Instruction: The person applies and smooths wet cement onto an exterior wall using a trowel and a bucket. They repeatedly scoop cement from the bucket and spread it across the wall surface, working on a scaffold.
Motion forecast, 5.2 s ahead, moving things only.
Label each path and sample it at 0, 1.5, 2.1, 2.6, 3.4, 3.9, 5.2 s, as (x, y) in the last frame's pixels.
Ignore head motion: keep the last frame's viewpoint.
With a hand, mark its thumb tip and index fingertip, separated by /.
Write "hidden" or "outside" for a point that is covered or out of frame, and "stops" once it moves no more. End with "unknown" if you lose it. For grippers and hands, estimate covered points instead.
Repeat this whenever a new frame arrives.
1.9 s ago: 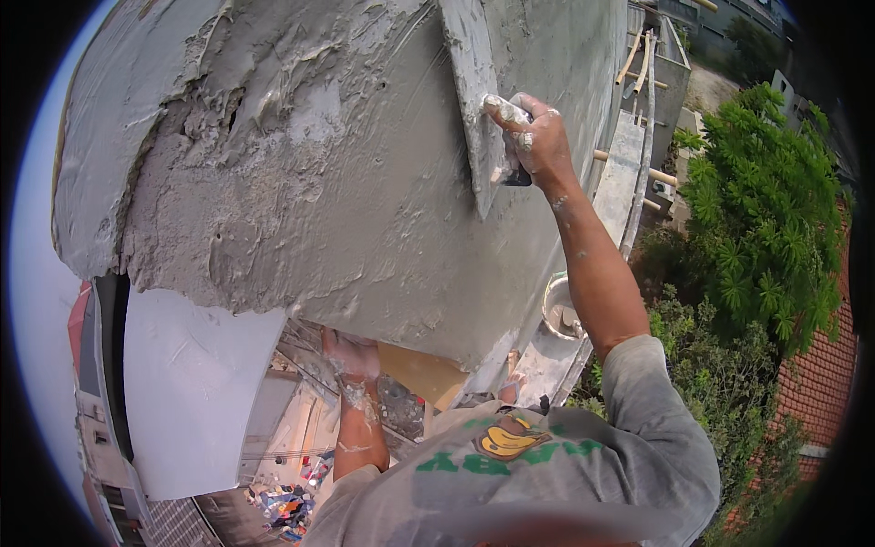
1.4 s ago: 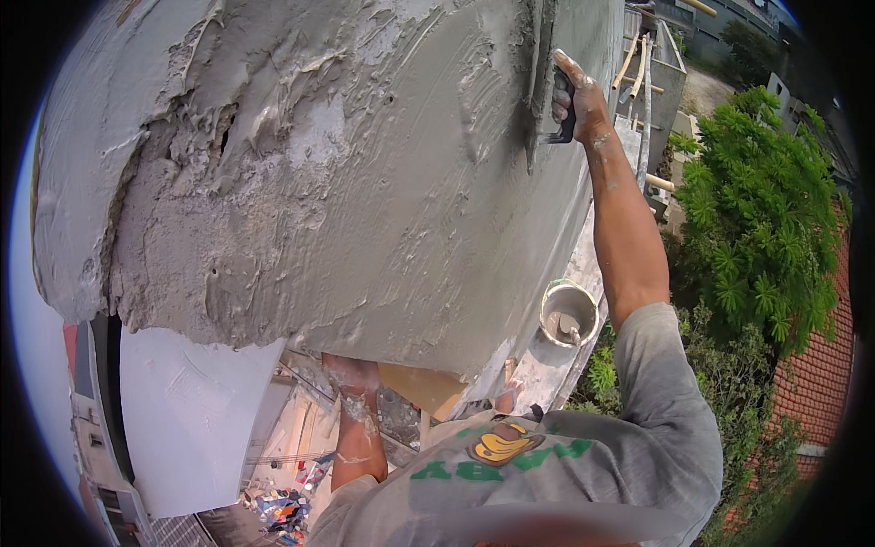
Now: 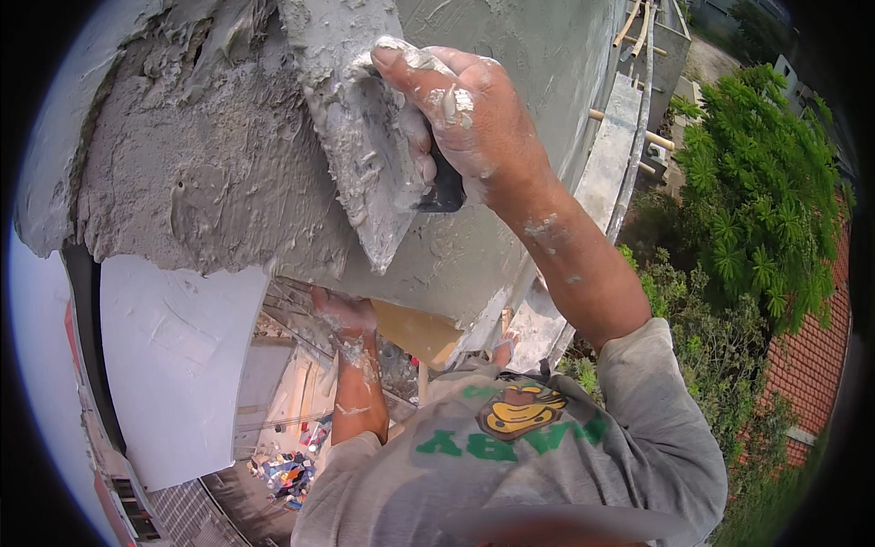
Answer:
rectangular plastering float with black handle: (358, 116) (405, 358) (503, 256) (456, 304) (334, 312) (487, 184) (505, 0)
left hand: (316, 276)/(332, 253) (317, 270)/(332, 252) (318, 270)/(333, 256) (328, 269)/(341, 254) (325, 268)/(347, 268) (337, 253)/(354, 273) (339, 251)/(359, 273)
right hand: (378, 70)/(397, 102) (441, 344)/(439, 324) (515, 253)/(492, 255) (472, 298)/(456, 314) (379, 352)/(386, 362) (492, 233)/(479, 235) (516, 0)/(523, 24)

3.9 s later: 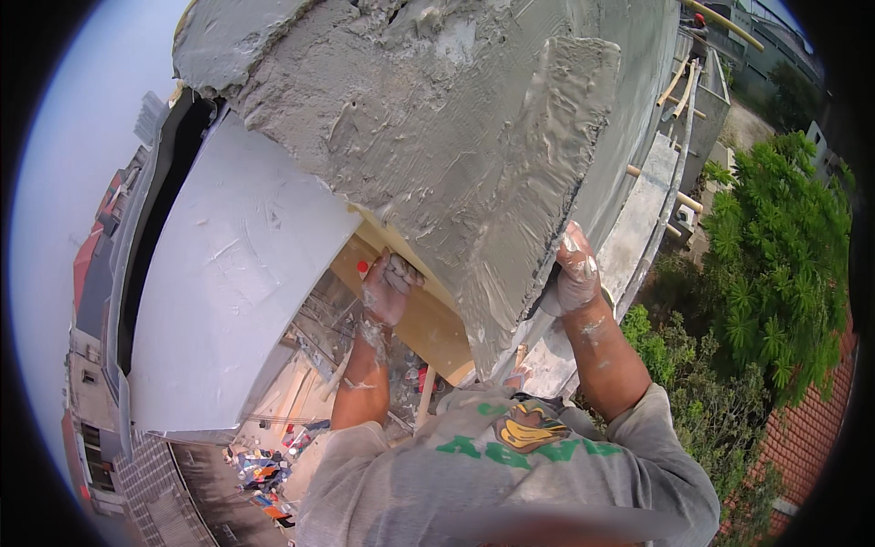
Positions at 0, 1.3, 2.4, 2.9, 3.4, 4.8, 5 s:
rectangular plastering float with black handle: (541, 191) (568, 42) (587, 146) (585, 71) (589, 114) (546, 171) (616, 75)
left hand: (380, 248)/(393, 270) (381, 247)/(397, 271) (371, 251)/(393, 270) (376, 261)/(392, 244) (409, 289)/(393, 264) (395, 292)/(387, 279) (394, 288)/(387, 275)
right hand: (542, 231)/(528, 237) (578, 44)/(581, 66) (608, 134)/(586, 141) (598, 63)/(600, 83) (599, 112)/(594, 130) (562, 176)/(563, 187) (626, 66)/(628, 86)

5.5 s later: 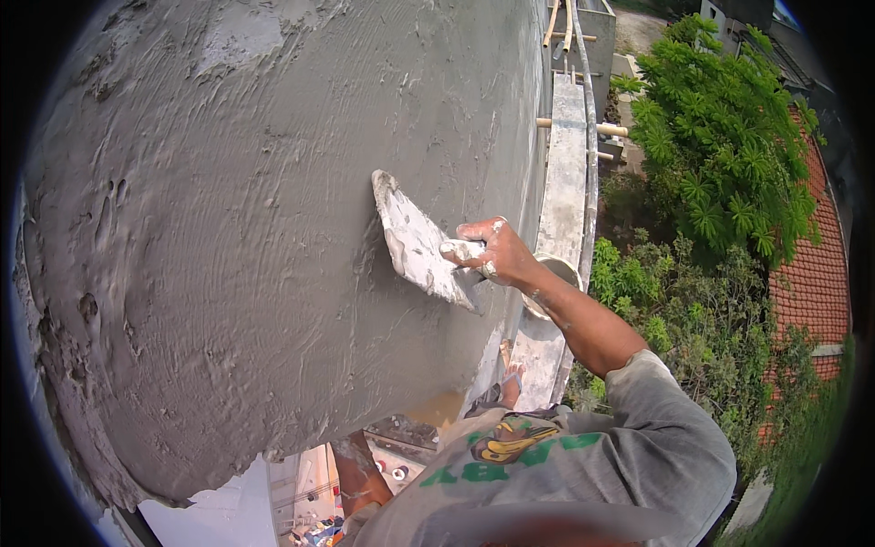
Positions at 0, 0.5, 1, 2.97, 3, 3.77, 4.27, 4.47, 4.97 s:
rectangular plastering float with black handle: (421, 246) (461, 160) (371, 96) (550, 252) (549, 258) (528, 309) (529, 339) (534, 355) (540, 335)
left hand: (343, 384)/(333, 371) (341, 376)/(332, 364) (338, 383)/(329, 371) (481, 368)/(497, 373) (489, 358)/(505, 364) (512, 337)/(527, 328) (517, 349)/(525, 346) (530, 353)/(535, 354) (545, 327)/(547, 331)
right hand: (446, 255)/(461, 247) (480, 137)/(470, 151) outside (565, 252)/(545, 248) (562, 256)/(544, 254) (543, 325)/(535, 326) (585, 423)/(581, 425) (585, 440)/(579, 441) (584, 414)/(582, 413)

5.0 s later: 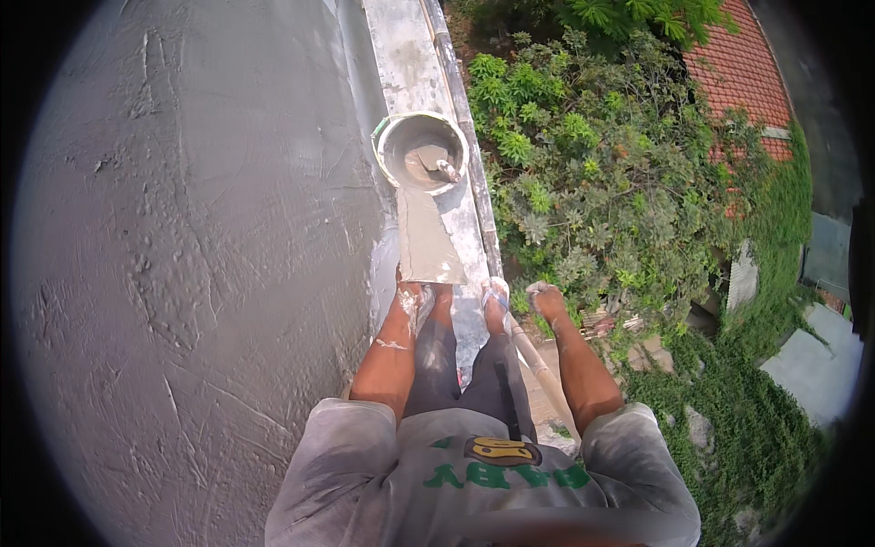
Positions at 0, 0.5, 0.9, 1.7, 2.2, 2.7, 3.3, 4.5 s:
rectangular plastering float with black handle: (427, 238) (426, 246) (422, 240) (414, 193) (364, 143) (388, 202) (350, 151) (267, 46)
pointed mason's trowel: (436, 163) (437, 159) (431, 161) (460, 169) (635, 96) (492, 70) (596, 190) (555, 248)
left hand: (427, 227)/(435, 225) (420, 250)/(428, 249) (410, 244)/(419, 243) (397, 198)/(424, 187) (318, 172)/(362, 145) (354, 227)/(409, 193) (284, 207)/(345, 161) (270, 126)/(327, 70)
right hand: (532, 291)/(529, 289) (465, 188)/(466, 174) (449, 174)/(459, 174) (537, 242)/(543, 196) (614, 322)/(616, 226) (489, 240)/(500, 207) (584, 289)/(603, 254) (514, 363)/(542, 315)

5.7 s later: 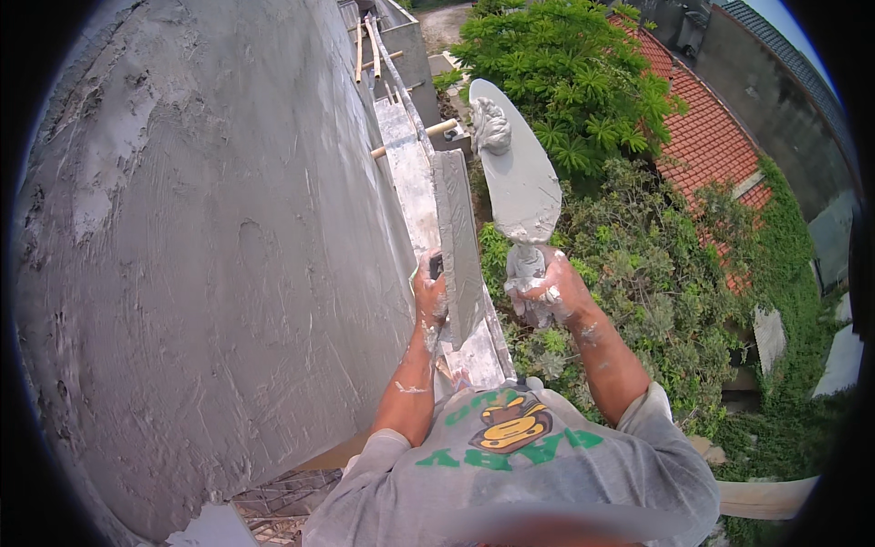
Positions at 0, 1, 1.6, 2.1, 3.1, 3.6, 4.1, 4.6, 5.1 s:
rectangular plastering float with black handle: (458, 243) (444, 264) (437, 229) (430, 188) (449, 201) (443, 258) (428, 272) (421, 293) (440, 308)
pointed mason's trowel: (518, 181) (491, 248) (480, 292) (489, 283) (489, 234) (484, 147) (238, 76) (178, 80) (123, 232)
left hand: (444, 266)/(444, 251) (418, 270)/(441, 256) (422, 242)/(430, 240) (427, 205)/(419, 201) (431, 230)/(414, 213) (428, 268)/(416, 261) (425, 289)/(436, 275) (421, 306)/(428, 293) (429, 300)/(436, 287)
right hand: (510, 291)/(517, 264) (528, 288)/(515, 264) (504, 354)/(499, 324) (494, 363)/(501, 337) (483, 319)/(483, 318) (487, 249)/(492, 230) (285, 182)/(299, 139) (235, 129)/(244, 102) (253, 268)/(230, 228)

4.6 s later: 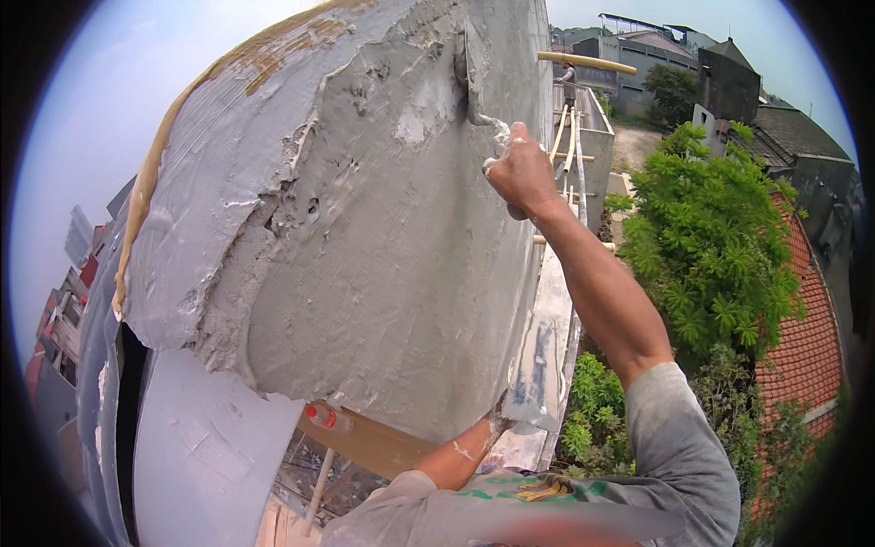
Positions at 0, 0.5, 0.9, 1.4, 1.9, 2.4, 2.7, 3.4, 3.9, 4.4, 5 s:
rectangular plastering float with black handle: (537, 369) (545, 389) (532, 372) (539, 397) (536, 380) (533, 383) (529, 409) (532, 362) (529, 348) (526, 365) (526, 351)
pointed mason's trowel: (474, 89) (387, 162) (497, 84) (362, 196) (470, 112) (503, 126) (345, 269) (568, 360) (626, 324) (594, 355) (546, 410)
left hand: (532, 379)/(542, 373) (542, 379)/(552, 372) (529, 387)/(538, 380) (537, 391)/(545, 383) (527, 394)/(536, 385) (522, 397)/(530, 387) (521, 394)/(528, 384) (526, 361)/(533, 348) (514, 355)/(521, 343) (511, 356)/(523, 350) (512, 352)/(524, 350)
right hand: (500, 160)/(515, 144) (473, 268)/(482, 230) (518, 153)/(529, 138) (467, 289)/(474, 251) (486, 214)/(504, 190) (512, 208)/(529, 186) (472, 344)/(473, 301) (606, 403)/(612, 382) (635, 387)/(649, 366) (620, 403)/(620, 391) (555, 471)/(557, 453)

